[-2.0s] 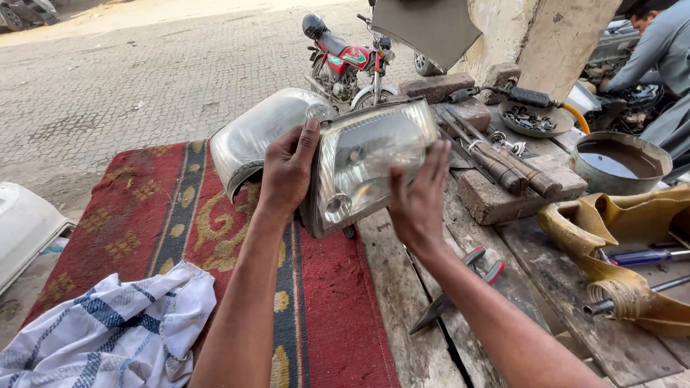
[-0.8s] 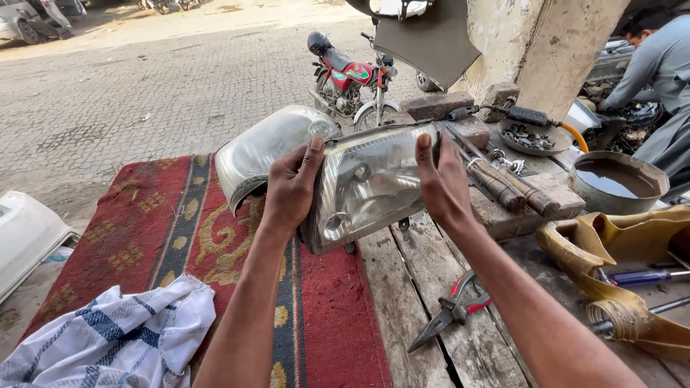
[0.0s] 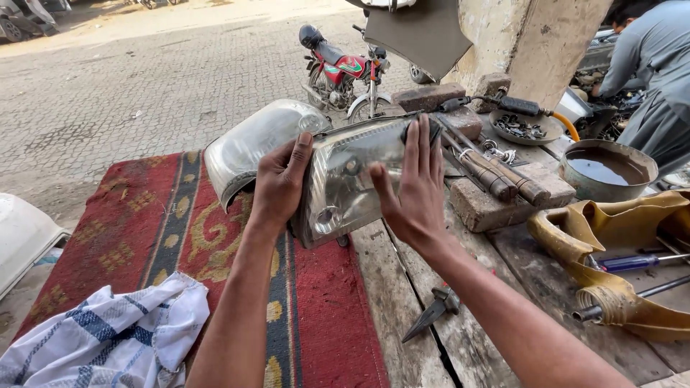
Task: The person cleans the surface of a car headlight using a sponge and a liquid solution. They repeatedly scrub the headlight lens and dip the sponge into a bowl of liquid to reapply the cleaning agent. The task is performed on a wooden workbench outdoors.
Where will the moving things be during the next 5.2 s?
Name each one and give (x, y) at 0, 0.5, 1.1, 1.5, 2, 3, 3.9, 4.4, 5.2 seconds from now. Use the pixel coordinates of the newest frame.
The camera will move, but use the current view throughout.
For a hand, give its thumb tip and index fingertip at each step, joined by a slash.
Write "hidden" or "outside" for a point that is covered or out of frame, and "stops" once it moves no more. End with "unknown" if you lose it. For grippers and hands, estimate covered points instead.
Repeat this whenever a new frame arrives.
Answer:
dark scrubbing sponge pad: (420, 131) (418, 143) (388, 126) (316, 166) (319, 162) (362, 139) (388, 137) (358, 139) (379, 130)
left hand: (307, 142)/(321, 156) (306, 139)/(316, 163) (304, 139)/(316, 161) (301, 133)/(317, 156) (306, 128)/(320, 141) (309, 139)/(322, 161) (310, 142)/(324, 146) (308, 141)/(326, 150) (306, 139)/(321, 138)
right hand: (378, 160)/(414, 123) (381, 169)/(414, 129) (355, 166)/(373, 116) (304, 225)/(316, 151) (294, 239)/(307, 163) (352, 151)/(350, 141) (376, 152)/(366, 139) (335, 173)/(325, 152) (353, 169)/(341, 143)

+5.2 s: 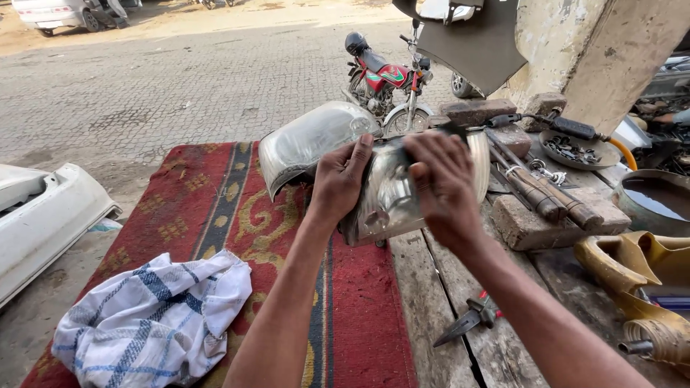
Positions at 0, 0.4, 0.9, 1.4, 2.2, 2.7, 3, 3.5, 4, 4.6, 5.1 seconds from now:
dark scrubbing sponge pad: (440, 138) (401, 152) (421, 146) (439, 141) (413, 144) (395, 178) (394, 174) (436, 137) (420, 147) (425, 143) (377, 208)
left hand: (364, 140)/(375, 141) (367, 135)/(380, 149) (363, 134)/(376, 157) (362, 136)/(372, 162) (360, 140)/(373, 150) (360, 136)/(373, 149) (357, 136)/(372, 154) (357, 136)/(368, 164) (359, 137)/(367, 166) (358, 138)/(370, 163) (353, 130)/(358, 163)
right hand: (409, 172)/(401, 147) (394, 175)/(385, 149) (394, 180)/(393, 144) (412, 185)/(414, 142) (409, 179)/(404, 142) (383, 209)/(384, 163) (388, 204)/(384, 159) (408, 180)/(417, 138) (410, 183)/(408, 145) (412, 183)/(424, 142) (345, 256)/(374, 197)

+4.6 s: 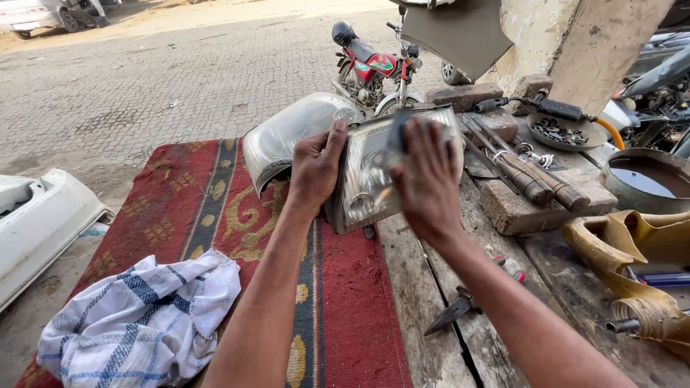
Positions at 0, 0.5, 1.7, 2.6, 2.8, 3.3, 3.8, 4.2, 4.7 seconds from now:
dark scrubbing sponge pad: (408, 129) (362, 197) (402, 144) (412, 126) (407, 132) (390, 138) (447, 115) (457, 123) (446, 153)
left hand: (340, 127)/(355, 152) (335, 119)/(343, 153) (337, 125)/(346, 151) (344, 125)/(359, 152) (343, 130)/(357, 145) (338, 124)/(354, 145) (343, 129)/(356, 154) (339, 148)/(333, 122) (341, 155)/(344, 149)
right hand: (396, 171)/(407, 129) (332, 248)/(359, 187) (360, 199)/(387, 138) (392, 145)/(389, 124) (413, 137)/(405, 120) (373, 177)/(373, 137) (430, 141)/(450, 109) (460, 127)/(460, 114) (438, 160)/(446, 148)

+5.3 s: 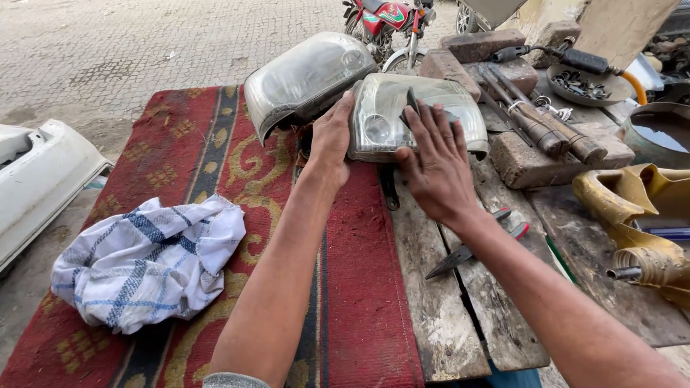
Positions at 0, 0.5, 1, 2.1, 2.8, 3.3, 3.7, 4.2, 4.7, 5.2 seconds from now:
dark scrubbing sponge pad: (417, 110) (391, 133) (426, 123) (395, 123) (359, 126) (480, 112) (435, 114) (417, 70) (349, 100) (441, 87)
right hand: (384, 156)/(394, 111) (367, 187)/(381, 126) (364, 180)/(404, 123) (345, 180)/(389, 121) (333, 183)/(354, 117) (417, 128)/(452, 103) (379, 161)/(424, 120) (390, 103)/(396, 77) (349, 129)/(342, 95) (406, 125)/(418, 89)

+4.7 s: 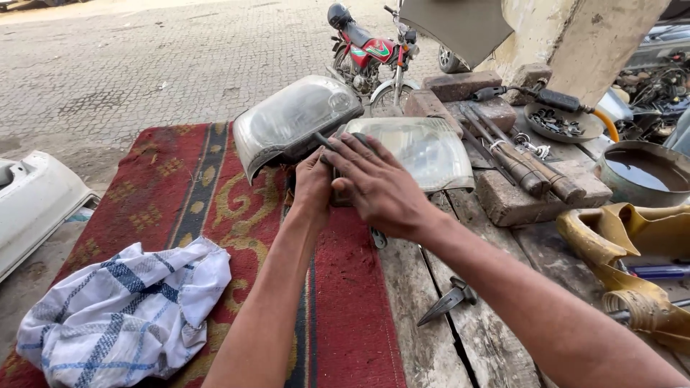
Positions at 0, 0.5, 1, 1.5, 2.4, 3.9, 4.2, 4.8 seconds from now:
cloudy car headlight: (408, 155) (398, 156) (402, 157) (394, 158) (401, 157) (402, 156) (400, 160) (394, 162)
dark scrubbing sponge pad: (339, 144) (427, 132) (384, 172) (423, 116) (387, 109) (423, 151) (438, 148) (442, 129)
right hand: (339, 173)/(332, 139) (395, 168)/(405, 132) (347, 222)/(373, 160) (385, 152)/(401, 124) (354, 156)/(365, 135) (388, 204)/(412, 160) (399, 195)/(424, 156) (400, 161)/(427, 132)

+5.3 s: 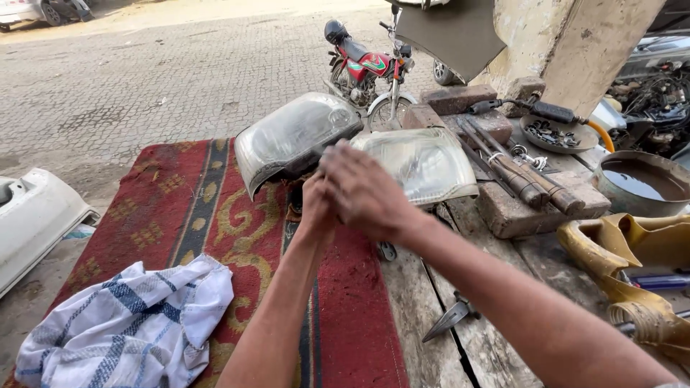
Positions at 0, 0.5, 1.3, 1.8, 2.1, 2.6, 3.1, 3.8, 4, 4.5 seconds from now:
dark scrubbing sponge pad: (339, 149) (377, 183) (619, 174) (619, 175) (621, 176) (625, 164) (454, 137) (440, 178) (398, 159) (353, 166)
left hand: (337, 164)/(357, 165) (338, 161)/(344, 156) (335, 164)/(348, 161) (337, 164)/(348, 159) (337, 164)/(351, 168) (336, 164)/(350, 165) (340, 160)/(353, 165) (340, 161)/(349, 159) (342, 161)/(348, 156) (342, 164)/(351, 161)
right hand: (323, 185)/(330, 160) (363, 222)/(370, 178) (610, 166)/(632, 167) (625, 177)/(648, 177) (636, 184)/(631, 177) (651, 161)/(652, 164) (463, 146)/(442, 130) (385, 224)/(419, 177) (370, 200)/(388, 157) (350, 195)/(343, 169)

